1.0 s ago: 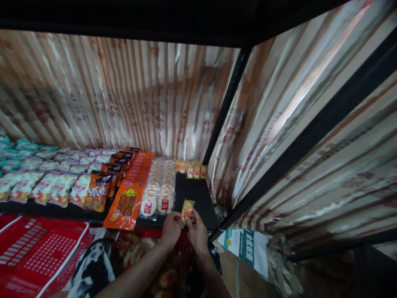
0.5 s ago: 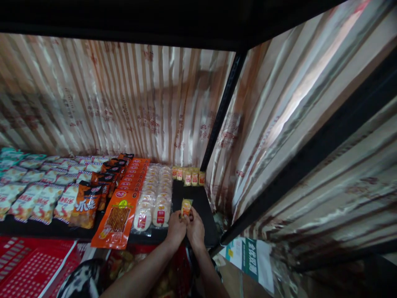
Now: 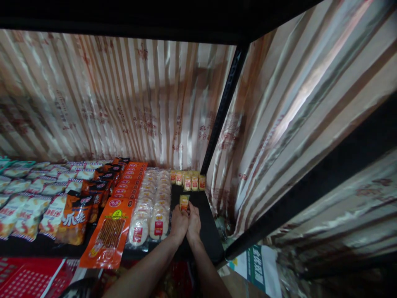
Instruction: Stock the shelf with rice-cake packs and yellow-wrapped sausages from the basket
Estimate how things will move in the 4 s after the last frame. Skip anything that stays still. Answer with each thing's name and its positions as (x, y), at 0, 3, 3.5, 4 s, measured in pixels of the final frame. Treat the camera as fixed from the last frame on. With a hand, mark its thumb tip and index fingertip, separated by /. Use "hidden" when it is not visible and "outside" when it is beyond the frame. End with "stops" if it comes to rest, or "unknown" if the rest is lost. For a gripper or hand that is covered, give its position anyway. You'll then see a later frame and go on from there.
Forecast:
small yellow snack pack with red label: (184, 203) (181, 184) stops
left hand: (185, 210)/(185, 207) (188, 194)/(190, 189) (193, 200)/(191, 191) (196, 220)/(194, 208)
right hand: (187, 213)/(186, 203) (183, 198)/(183, 190) unknown

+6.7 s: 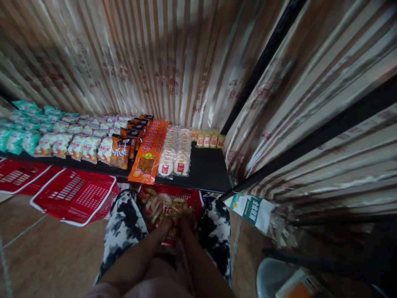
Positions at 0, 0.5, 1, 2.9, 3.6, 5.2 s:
small yellow snack pack with red label: hidden hidden (172, 216) (183, 201) (193, 188) (201, 155)
left hand: (176, 223)/(175, 221) (171, 214)/(171, 216) (165, 209)/(166, 209) (181, 197)/(179, 194) (192, 184)/(190, 182) (201, 160)/(200, 152)
right hand: (181, 214)/(181, 216) (178, 213)/(179, 215) (175, 219)/(174, 217) (188, 204)/(184, 203) (195, 194)/(194, 191) (203, 161)/(203, 158)

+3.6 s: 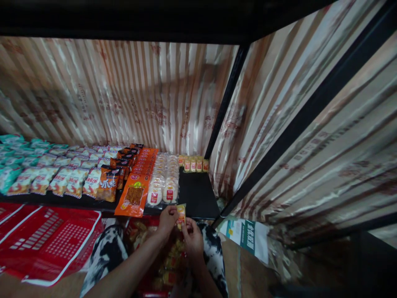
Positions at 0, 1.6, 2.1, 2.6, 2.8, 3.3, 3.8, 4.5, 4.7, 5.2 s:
small yellow snack pack with red label: (181, 216) (188, 181) (185, 171) (186, 165) stops
left hand: (181, 212)/(178, 210) (187, 185)/(186, 177) unknown
right hand: (183, 223)/(183, 220) (190, 186)/(190, 183) (188, 178)/(188, 176) (188, 174)/(188, 172) (187, 172)/(188, 171) (187, 172)/(187, 171) (189, 174)/(189, 167) stops

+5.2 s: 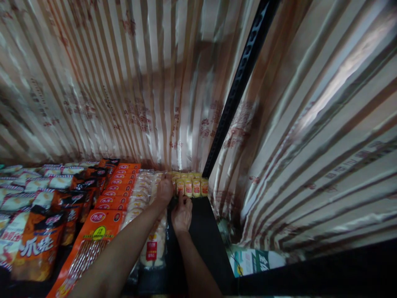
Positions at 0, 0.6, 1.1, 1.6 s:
left hand: (168, 182)/(170, 179) (174, 190)/(174, 187) (175, 199)/(178, 195) (176, 200)/(181, 201)

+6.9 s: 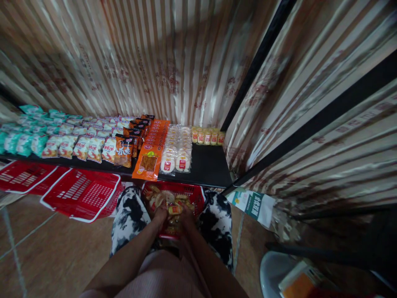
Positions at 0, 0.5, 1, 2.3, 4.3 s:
small yellow snack pack with red label: (175, 209) (176, 207) (177, 206) (187, 197) (205, 173)
left hand: (168, 210)/(171, 207) (168, 211)/(170, 206) (169, 208)/(169, 201) (182, 202)/(181, 201) (199, 180)/(200, 179)
right hand: (178, 211)/(175, 204) (182, 206)/(181, 202) (184, 200)/(183, 197) (193, 187)/(190, 187) (206, 178)/(207, 176)

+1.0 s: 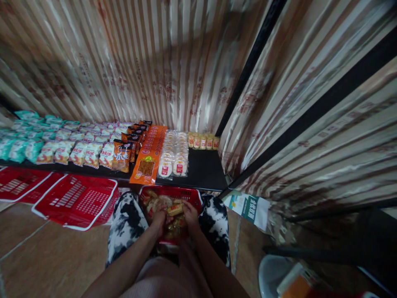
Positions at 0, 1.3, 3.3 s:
small yellow snack pack with red label: (175, 210) (185, 200) (201, 177)
left hand: (166, 212)/(167, 206) (179, 206)/(178, 205) (196, 183)/(197, 183)
right hand: (182, 204)/(180, 202) (190, 190)/(187, 191) (203, 182)/(203, 179)

